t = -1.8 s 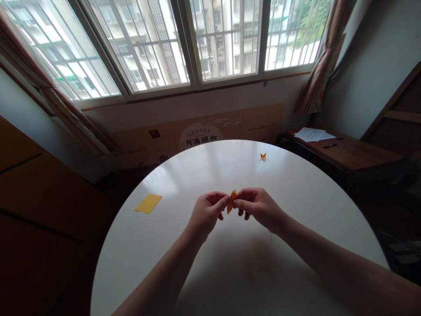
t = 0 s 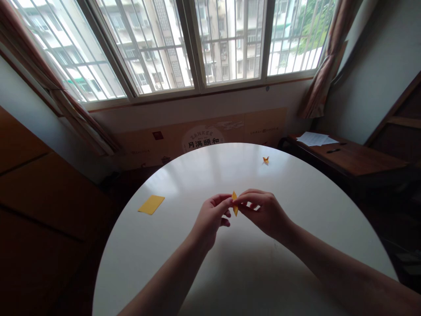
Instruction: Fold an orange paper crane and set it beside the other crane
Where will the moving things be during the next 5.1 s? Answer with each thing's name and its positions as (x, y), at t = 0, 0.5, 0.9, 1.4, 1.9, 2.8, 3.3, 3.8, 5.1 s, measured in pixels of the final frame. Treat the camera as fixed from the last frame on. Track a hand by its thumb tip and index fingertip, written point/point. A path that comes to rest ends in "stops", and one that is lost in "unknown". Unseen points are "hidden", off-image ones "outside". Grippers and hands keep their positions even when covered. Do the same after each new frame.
left hand: (237, 199)/(236, 200) (238, 203)/(236, 199) (236, 200)/(235, 201) (234, 203)/(233, 203) (237, 201)/(228, 204) (235, 200)/(234, 199) (237, 199)/(237, 200) (236, 201)/(236, 203) (233, 207)/(234, 206)
right hand: (238, 205)/(231, 206) (237, 202)/(234, 200) (235, 204)/(234, 202) (236, 201)/(238, 204) (236, 202)/(238, 199) (233, 205)/(234, 206) (235, 201)/(235, 203) (233, 201)/(233, 202) (235, 208)/(230, 207)

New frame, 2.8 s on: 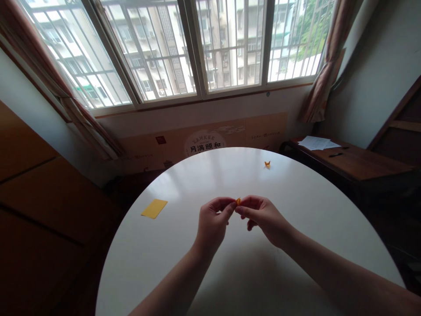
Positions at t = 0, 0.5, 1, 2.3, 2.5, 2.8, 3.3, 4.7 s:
left hand: (237, 204)/(236, 204) (239, 203)/(239, 204) (238, 205)/(238, 207) (235, 211)/(236, 210) (235, 212)/(238, 211) (235, 216)/(241, 214) (234, 216)/(233, 217) (239, 213)/(242, 213)
right hand: (235, 210)/(237, 210) (237, 205)/(237, 207) (235, 205)/(235, 207) (237, 212)/(232, 211) (237, 212)/(233, 212) (238, 219)/(233, 214) (239, 218)/(238, 214) (241, 215)/(243, 208)

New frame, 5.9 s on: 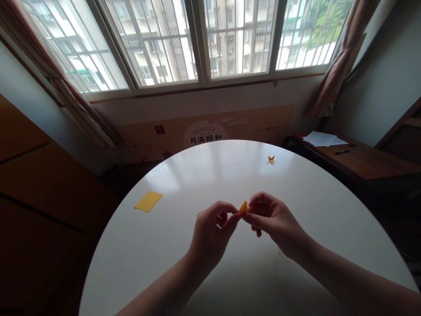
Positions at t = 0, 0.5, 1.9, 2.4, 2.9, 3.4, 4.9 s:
partly folded orange paper crane: (243, 209) (244, 208) (243, 210) (243, 213) stops
left hand: (239, 215)/(237, 218) (239, 213)/(242, 210) (241, 215)/(238, 213) (245, 216)/(239, 216) (247, 218)/(242, 216) (247, 217)/(243, 216) (244, 215)/(244, 224)
right hand: (243, 217)/(249, 211) (243, 217)/(252, 215) (242, 219)/(241, 217) (246, 222)/(243, 221) (244, 224)/(244, 225) (244, 222)/(245, 223) (242, 222)/(241, 219)

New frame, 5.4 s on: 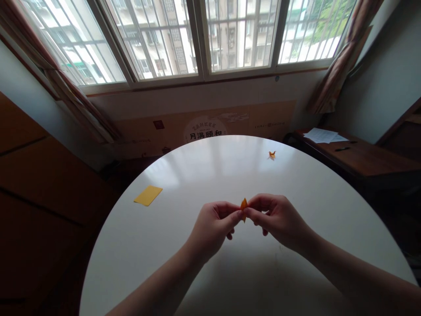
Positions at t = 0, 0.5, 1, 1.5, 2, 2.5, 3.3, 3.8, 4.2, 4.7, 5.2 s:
left hand: (248, 212)/(246, 217) (246, 212)/(243, 219) (246, 211)/(244, 218) (247, 210)/(244, 217) (239, 207)/(237, 207) (241, 214)/(247, 217) (240, 212)/(243, 216) (242, 213)/(245, 215) (244, 213)/(248, 217) (240, 212)/(247, 218) (239, 211)/(245, 220)
right hand: (244, 213)/(243, 214) (243, 216)/(242, 217) (243, 215)/(243, 218) (245, 216)/(239, 204) (244, 217)/(244, 214) (240, 220)/(241, 218) (242, 217)/(241, 215) (242, 217)/(239, 212) (243, 216)/(239, 213) (243, 213)/(239, 213) (244, 207)/(242, 218)

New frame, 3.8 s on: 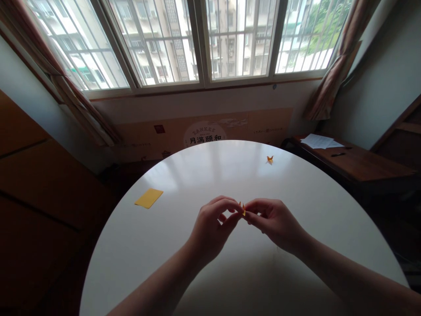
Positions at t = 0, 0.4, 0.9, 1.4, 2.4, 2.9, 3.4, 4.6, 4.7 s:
right hand: (240, 218)/(238, 213) (242, 217)/(238, 215) (241, 214)/(238, 215) (242, 208)/(240, 219) (243, 213)/(240, 217) (242, 214)/(239, 216) (242, 213)/(241, 218) (240, 219)/(243, 215) (241, 219)/(242, 214)

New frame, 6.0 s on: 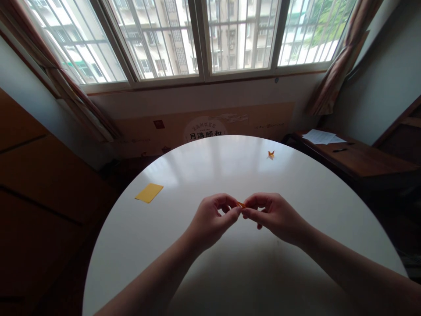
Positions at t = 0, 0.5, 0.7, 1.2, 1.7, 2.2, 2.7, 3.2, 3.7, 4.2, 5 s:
partly folded orange paper crane: (241, 205) (239, 215) (240, 217) (245, 205) (244, 208) (241, 210) (242, 205) (245, 210) (245, 213) (243, 210) (242, 214)
left hand: (243, 210)/(242, 212) (236, 223)/(238, 224) (236, 224)/(240, 225) (239, 206)/(236, 208) (241, 206)/(239, 208) (238, 207)/(240, 205) (245, 208)/(244, 208) (246, 211)/(243, 212) (248, 214)/(244, 216) (246, 210)/(242, 213) (245, 213)/(242, 214)
right hand: (240, 216)/(239, 213) (240, 222)/(239, 225) (242, 223)/(241, 228) (244, 213)/(246, 214) (247, 200)/(242, 212) (243, 213)/(244, 207) (245, 209)/(247, 204) (244, 212)/(243, 207) (244, 214)/(244, 215) (244, 212)/(242, 212) (243, 218)/(241, 217)

